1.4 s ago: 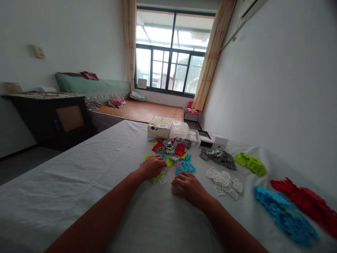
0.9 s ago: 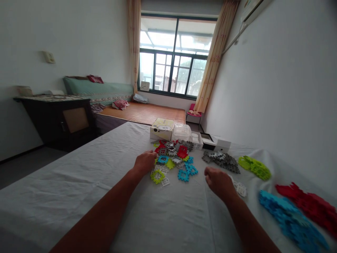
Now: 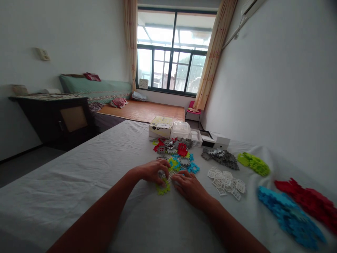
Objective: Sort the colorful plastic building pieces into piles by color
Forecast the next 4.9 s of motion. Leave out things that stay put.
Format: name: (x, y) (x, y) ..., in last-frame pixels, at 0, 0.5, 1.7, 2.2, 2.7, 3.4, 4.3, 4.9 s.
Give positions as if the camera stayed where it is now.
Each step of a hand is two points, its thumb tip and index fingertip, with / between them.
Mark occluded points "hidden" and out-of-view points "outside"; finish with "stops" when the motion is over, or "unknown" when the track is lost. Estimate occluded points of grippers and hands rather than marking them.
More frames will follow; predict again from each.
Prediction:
white grid piece: hidden (173, 183) (173, 183) (176, 186) (212, 174) hidden hidden hidden
right hand: (176, 188)/(170, 180) (184, 185)/(178, 182) (181, 184)/(177, 182) (182, 194)/(178, 185) (211, 171)/(211, 173) (187, 176)/(184, 174) (211, 168)/(208, 167) (178, 184)/(174, 179)

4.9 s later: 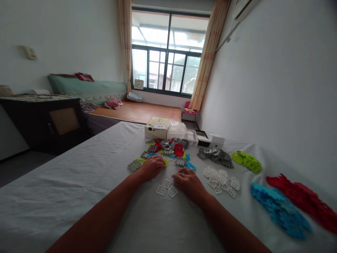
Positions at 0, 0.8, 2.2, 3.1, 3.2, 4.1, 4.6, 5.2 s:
white window piece: (161, 190) (161, 190) (161, 190) (161, 190) (161, 190) (168, 185) (206, 170) hidden
left hand: (161, 168)/(167, 169) (160, 167)/(166, 169) (160, 168)/(166, 169) (154, 161)/(161, 162) (153, 160)/(159, 160) (155, 164)/(162, 165) (156, 165)/(161, 166) (153, 163)/(159, 163)
right hand: (175, 184)/(170, 179) (185, 181)/(183, 178) (170, 194)/(167, 189) (197, 171)/(193, 167) (184, 177)/(180, 170) (174, 185)/(167, 185) (201, 169)/(197, 166) (150, 196)/(145, 183)

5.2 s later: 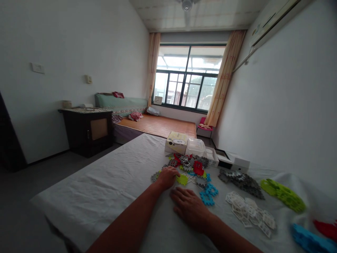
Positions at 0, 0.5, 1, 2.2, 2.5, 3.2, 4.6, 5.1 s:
left hand: (175, 176)/(180, 178) (176, 178)/(182, 180) (190, 191)/(193, 183) (179, 177)/(179, 175) (181, 180)/(184, 177) (178, 181)/(182, 186) (181, 182)/(186, 184) (181, 182)/(186, 184)
right hand: (175, 210)/(169, 196) (208, 184)/(205, 178) (202, 189)/(197, 181) (252, 194)/(248, 194) (210, 184)/(204, 182) (195, 182)/(191, 182) (197, 184)/(195, 180) (226, 178)/(224, 180)

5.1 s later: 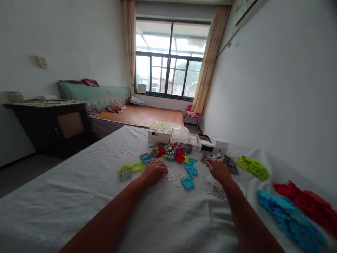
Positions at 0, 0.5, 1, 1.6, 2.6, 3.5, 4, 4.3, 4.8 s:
white square piece: hidden hidden hidden (175, 184) (175, 184) (175, 184) (178, 187) (192, 180) (210, 171)
right hand: (206, 163)/(205, 165) (179, 177)/(177, 174) (181, 180)/(177, 179) (205, 168)/(204, 169) (209, 167)/(209, 169) (191, 168)/(188, 166) (182, 182)/(182, 179) (180, 182)/(176, 181) (207, 168)/(205, 166)

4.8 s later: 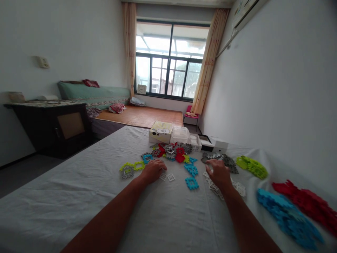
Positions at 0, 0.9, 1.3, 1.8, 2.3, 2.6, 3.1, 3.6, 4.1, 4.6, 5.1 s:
blue square frame piece: (192, 170) (192, 170) (192, 170) (192, 170) (192, 170) (192, 170) (181, 175) (183, 173) stops
small blue piece: hidden hidden hidden hidden hidden hidden (186, 174) (199, 172) (265, 187) hidden hidden
white square piece: (171, 177) (205, 165) hidden hidden hidden hidden hidden hidden hidden hidden hidden
right hand: (207, 167)/(205, 165) (204, 165)/(202, 162) (192, 170)/(189, 166) (167, 189)/(165, 187) (200, 169)/(198, 170) (199, 169)/(196, 166) (182, 178)/(182, 168) (204, 174)/(202, 170) (255, 184)/(254, 184) (199, 189)/(197, 182) unknown

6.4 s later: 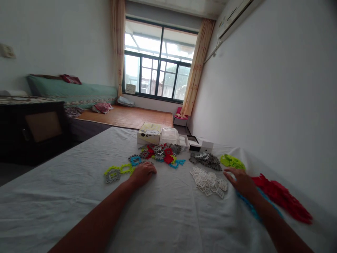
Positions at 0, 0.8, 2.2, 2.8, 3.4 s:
blue open frame piece: (174, 165) (167, 164) (170, 163) (220, 177) hidden
red plastic piece: (168, 159) (153, 172) stops
right hand: (224, 176)/(223, 173) (170, 168)/(166, 167) (171, 169)/(171, 166) (221, 183)/(220, 180) (186, 177)/(183, 171)

